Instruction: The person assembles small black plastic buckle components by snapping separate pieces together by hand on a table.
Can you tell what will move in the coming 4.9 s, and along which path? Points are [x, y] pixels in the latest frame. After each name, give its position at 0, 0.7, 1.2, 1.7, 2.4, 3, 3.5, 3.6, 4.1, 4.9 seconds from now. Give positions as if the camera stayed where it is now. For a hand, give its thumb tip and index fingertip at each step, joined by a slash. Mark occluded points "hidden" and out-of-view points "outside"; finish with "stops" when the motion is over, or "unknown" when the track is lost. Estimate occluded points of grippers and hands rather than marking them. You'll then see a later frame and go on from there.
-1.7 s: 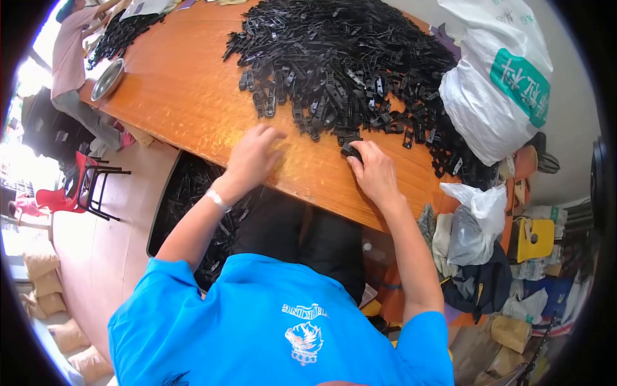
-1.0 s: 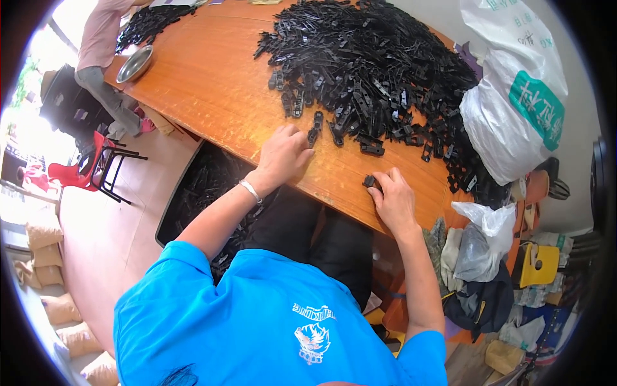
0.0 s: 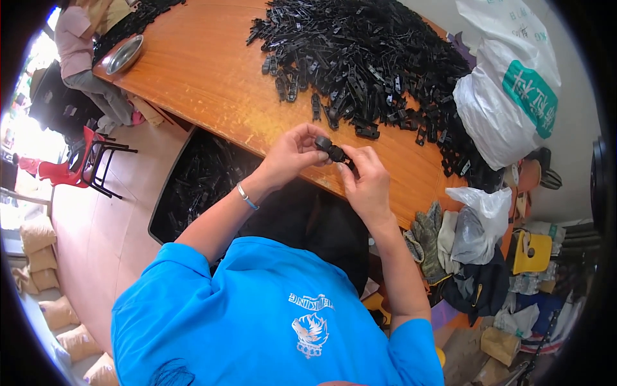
black buckle frame: [342, 157] [308, 187] hidden hidden hidden hidden hidden hidden hidden hidden
long black buckle piece: [328, 148] [299, 182] hidden hidden hidden hidden hidden hidden hidden hidden
black buckle frame: [366, 132] [366, 132] [365, 136] [374, 153] [362, 166] [355, 176] [347, 171] [344, 172] [332, 186] [310, 196]
long black buckle piece: hidden hidden [334, 109] [337, 117] [340, 174] [338, 175] [337, 169] [337, 171] [321, 180] [299, 187]
left hand: [326, 155]/[327, 139] [296, 186]/[307, 167] [336, 115]/[331, 99] [333, 128]/[334, 114] [338, 171]/[343, 166] [342, 180]/[344, 176] [329, 164]/[336, 157] [334, 169]/[341, 159] [324, 185]/[329, 164] [306, 193]/[316, 174]
right hand: [340, 166]/[344, 148] [302, 195]/[304, 171] [369, 145]/[375, 136] [379, 159]/[382, 150] [351, 173]/[358, 170] [351, 176]/[354, 161] [354, 179]/[353, 163] [350, 181]/[351, 165] [327, 191]/[329, 175] [300, 197]/[302, 180]

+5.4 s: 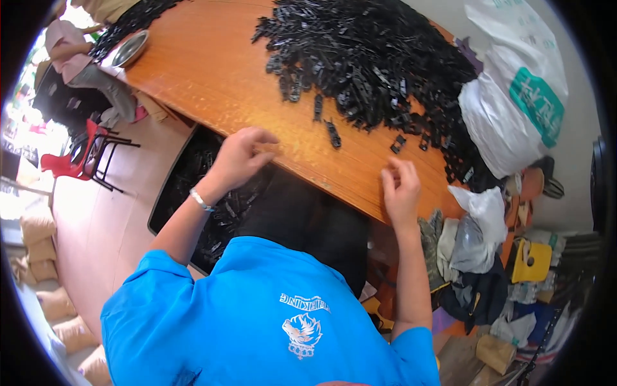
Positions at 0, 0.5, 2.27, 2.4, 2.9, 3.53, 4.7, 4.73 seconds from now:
long black buckle piece: [333, 134] [337, 134] [304, 185] [279, 178] hidden hidden hidden hidden
black buckle frame: [398, 144] [403, 144] [310, 189] [287, 184] hidden hidden hidden hidden
long black buckle piece: [318, 106] [318, 106] [318, 106] [318, 106] [320, 106] [328, 121] [335, 176] [336, 179]
black buckle frame: hidden hidden hidden hidden [400, 122] [392, 157] [346, 187] [348, 190]
left hand: [269, 158]/[272, 146] [327, 143]/[339, 135] [310, 194]/[317, 169] [282, 190]/[291, 168] [322, 116]/[318, 100] [326, 129]/[326, 116] [339, 185]/[347, 164] [341, 188]/[349, 168]
right hand: [384, 172]/[388, 161] [394, 147]/[406, 146] [306, 198]/[312, 175] [291, 213]/[298, 181] [393, 122]/[407, 114] [395, 167]/[400, 155] [341, 193]/[347, 174] [342, 199]/[349, 179]

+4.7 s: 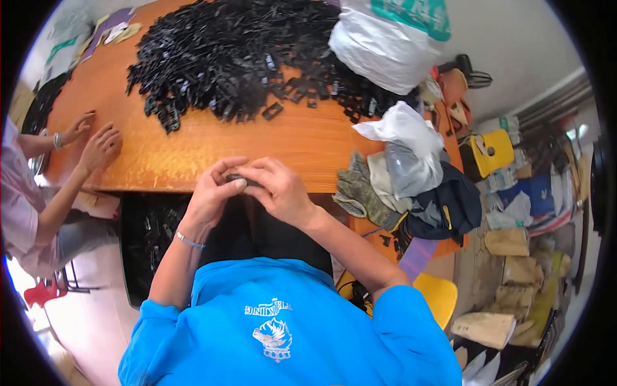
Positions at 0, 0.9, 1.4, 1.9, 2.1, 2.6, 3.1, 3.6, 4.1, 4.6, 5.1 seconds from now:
translucent plastic bag: [408, 148] [416, 138] [412, 154] [436, 163] [421, 178] [413, 174] [418, 174] [422, 168] [397, 160] stops
handful of small black clips: hidden hidden hidden hidden hidden hidden hidden hidden [322, 133] [150, 126] hidden
left hand: [243, 183]/[245, 162] [395, 113]/[373, 82] [383, 175]/[385, 166] [379, 230]/[388, 222] [378, 228]/[385, 224] [371, 214]/[378, 206] [372, 226]/[387, 216] [378, 223]/[375, 213] [322, 203]/[326, 186] [241, 218]/[240, 207] [214, 183]/[217, 178]
right hand: [249, 193]/[244, 172] [429, 151]/[438, 130] [429, 130]/[434, 125] [433, 176]/[433, 162] [424, 168]/[424, 164] [430, 182]/[431, 170] [420, 148]/[418, 146] [430, 153]/[428, 147] [327, 137]/[315, 126] [150, 130]/[142, 124] [203, 147]/[200, 141]

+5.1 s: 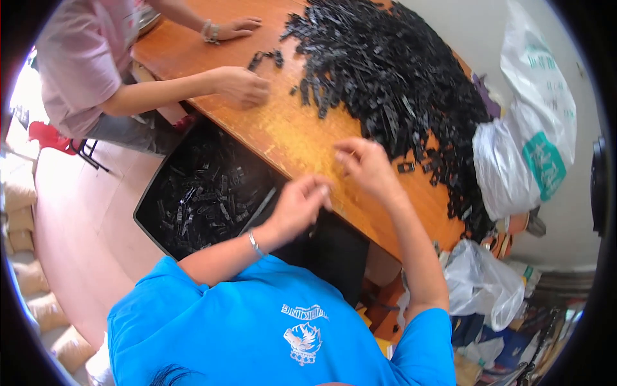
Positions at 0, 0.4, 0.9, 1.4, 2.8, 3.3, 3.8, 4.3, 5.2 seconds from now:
black buckle frame: [406, 167] [406, 167] [401, 173] [394, 191] hidden hidden hidden hidden hidden
long black buckle piece: hidden hidden [372, 130] [346, 152] hidden hidden hidden hidden hidden
black buckle frame: hidden hidden hidden hidden [427, 166] [405, 187] [396, 176] [375, 197] hidden
long black buckle piece: hidden hidden hidden hidden [358, 132] [354, 137] [374, 165] [360, 192] hidden
left hand: [328, 194]/[332, 190] [261, 166]/[263, 164] [359, 130]/[377, 119] [342, 139]/[342, 135] [350, 143]/[348, 125] [340, 142]/[344, 134] [361, 156]/[361, 148] [363, 197]/[367, 176] [377, 124]/[398, 121]
right hand: [335, 153]/[334, 144] [416, 189]/[417, 183] [402, 179]/[407, 169] [389, 195]/[397, 180] [428, 172]/[427, 164] [401, 194]/[408, 187] [397, 188]/[404, 174] [374, 203]/[377, 190] [421, 178]/[418, 169]

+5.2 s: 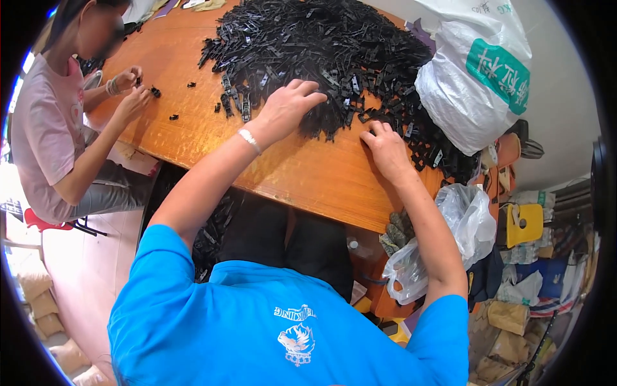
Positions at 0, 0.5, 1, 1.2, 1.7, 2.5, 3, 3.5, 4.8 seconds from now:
black buckle frame: [372, 130] [347, 148] [309, 173] [310, 176] [320, 180] hidden hidden hidden hidden
long black buckle piece: hidden [306, 115] [305, 163] [299, 160] [302, 165] hidden hidden hidden hidden
black buckle frame: hidden hidden hidden hidden hidden hidden [379, 115] [365, 115] [292, 189]
long black buckle piece: hidden hidden hidden hidden hidden hidden hidden [311, 121] [277, 181]
left hand: [301, 106]/[320, 95] [297, 127]/[301, 120] [293, 166]/[305, 149] [295, 166]/[303, 140] [298, 165]/[305, 149] [210, 200]/[209, 186] [300, 147]/[298, 132] [310, 127]/[305, 114] [277, 189]/[281, 174]
right hand: [372, 141]/[366, 134] [352, 150]/[355, 142] [312, 171]/[312, 159] [310, 179]/[310, 163] [319, 184]/[321, 163] [294, 198]/[296, 183] [383, 120]/[385, 112] [367, 123]/[372, 111] [300, 195]/[297, 190]

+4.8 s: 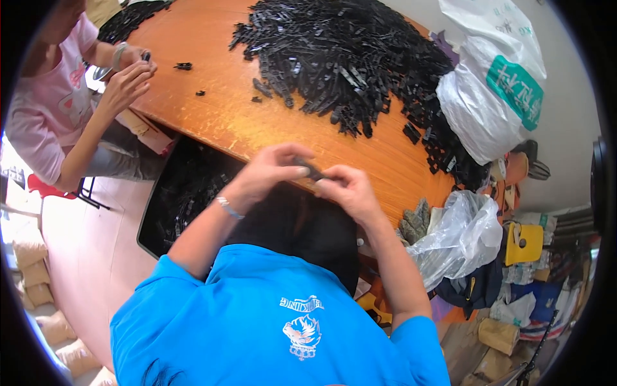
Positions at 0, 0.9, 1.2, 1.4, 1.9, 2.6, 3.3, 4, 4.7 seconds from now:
long black buckle piece: hidden [359, 124] [354, 140] [352, 147] [348, 153] [346, 160] [337, 166] hidden hidden
black buckle frame: hidden [407, 138] [396, 149] [391, 153] [384, 164] [365, 156] [352, 168] hidden hidden
black buckle frame: hidden hidden hidden hidden [393, 154] [387, 153] [381, 152] [381, 152] [355, 163]
long black buckle piece: hidden hidden hidden hidden hidden [263, 95] [263, 95] [263, 95] [268, 112]
left hand: [303, 173]/[308, 159] [343, 131]/[354, 121] [341, 142]/[344, 134] [338, 147]/[341, 142] [338, 153]/[341, 149] [335, 153]/[338, 150] [330, 162]/[332, 156] [229, 185]/[233, 181] [265, 119]/[265, 110]
right hand: [323, 183]/[320, 177] [404, 146]/[412, 136] [393, 158]/[403, 147] [387, 161]/[396, 151] [390, 163]/[395, 163] [363, 162]/[372, 138] [350, 174]/[350, 159] [349, 184]/[343, 167] [354, 169]/[356, 152]

